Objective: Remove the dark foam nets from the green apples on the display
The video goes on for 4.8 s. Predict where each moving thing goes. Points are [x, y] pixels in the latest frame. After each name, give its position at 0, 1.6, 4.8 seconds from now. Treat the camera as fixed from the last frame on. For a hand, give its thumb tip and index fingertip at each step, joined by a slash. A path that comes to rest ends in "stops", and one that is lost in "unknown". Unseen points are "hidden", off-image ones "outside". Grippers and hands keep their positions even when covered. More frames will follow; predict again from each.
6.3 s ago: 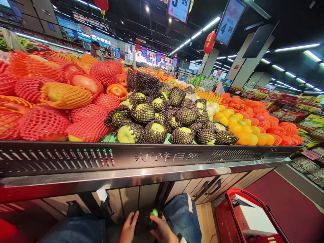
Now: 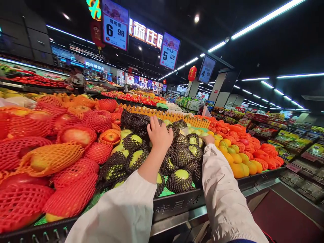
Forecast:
green apple in dark foam net: hidden [182, 135] [175, 130]
left hand: [172, 129]/[168, 126] [184, 130]/[181, 125] unknown

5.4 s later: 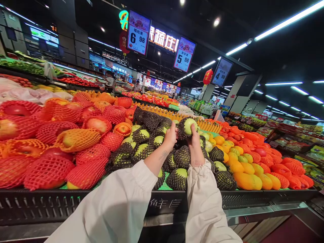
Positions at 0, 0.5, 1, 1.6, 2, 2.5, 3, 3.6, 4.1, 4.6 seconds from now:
green apple in dark foam net: [187, 128] [188, 128] [187, 129] [153, 120] [167, 124] [170, 129] [171, 129] hidden hidden hidden
left hand: [175, 121]/[177, 131] [181, 126]/[178, 125] [182, 138]/[185, 117] [161, 127]/[148, 112] [173, 131]/[161, 114] [171, 121]/[162, 121] [166, 121]/[155, 126] [182, 130]/[182, 129] [176, 128]/[174, 120] [177, 127]/[177, 121]
right hand: [191, 123]/[189, 123] [194, 123]/[188, 123] [189, 125]/[187, 123] [203, 123]/[190, 125] [196, 123]/[190, 124] [195, 123]/[187, 125] [188, 124]/[181, 127] [191, 125]/[193, 122] [194, 126]/[194, 125] unknown

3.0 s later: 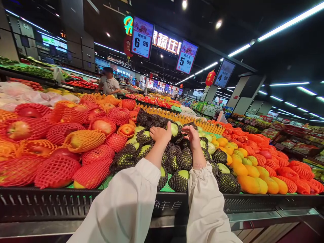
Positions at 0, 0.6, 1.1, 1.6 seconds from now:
left hand: [168, 122]/[157, 127] [184, 131]/[184, 130] [178, 129]/[177, 121] [180, 129]/[179, 123]
right hand: [190, 125]/[183, 128] [194, 127]/[195, 123] [196, 127]/[197, 127] unknown

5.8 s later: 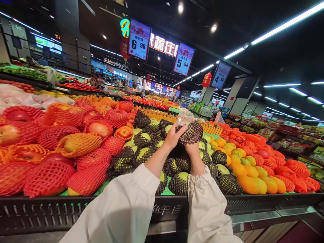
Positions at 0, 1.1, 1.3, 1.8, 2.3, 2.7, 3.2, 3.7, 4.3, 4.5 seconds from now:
green apple in dark foam net: hidden hidden hidden hidden [170, 132] [170, 132] [170, 132] [170, 132] [170, 132] [183, 130]
netted green apple with white paper: [190, 132] [182, 126] [183, 126] [183, 127] [142, 100] [152, 126] [154, 127] stops
green apple in dark foam net: hidden hidden hidden hidden [155, 125] [161, 122] [168, 120] [176, 118] [154, 113] [155, 114]
left hand: [187, 126]/[187, 123] [178, 120]/[181, 122] [177, 121]/[182, 123] [184, 124]/[184, 123] [150, 98]/[135, 93] [155, 134]/[152, 120] [158, 132]/[159, 120] [174, 125]/[172, 113] [168, 118]/[157, 107] [179, 137]/[180, 125]

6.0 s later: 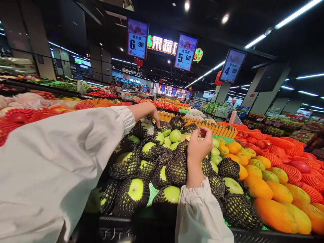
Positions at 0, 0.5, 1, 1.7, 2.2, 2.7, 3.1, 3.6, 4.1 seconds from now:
netted green apple with white paper: [146, 128] [156, 122] [162, 118] [145, 121] hidden hidden hidden hidden hidden
green apple in dark foam net: [158, 138] [158, 138] [158, 138] [155, 142] [156, 115] [158, 116] [160, 116] hidden hidden
green apple in dark foam net: [164, 128] [164, 128] [164, 128] [164, 128] [164, 128] [164, 128] [164, 129] [163, 122] [171, 113]
right hand: [199, 130]/[199, 129] [196, 131]/[196, 130] [196, 130]/[195, 129] [195, 131]/[195, 129] [194, 131]/[194, 129] [195, 130]/[195, 128] [194, 131]/[193, 129] stops

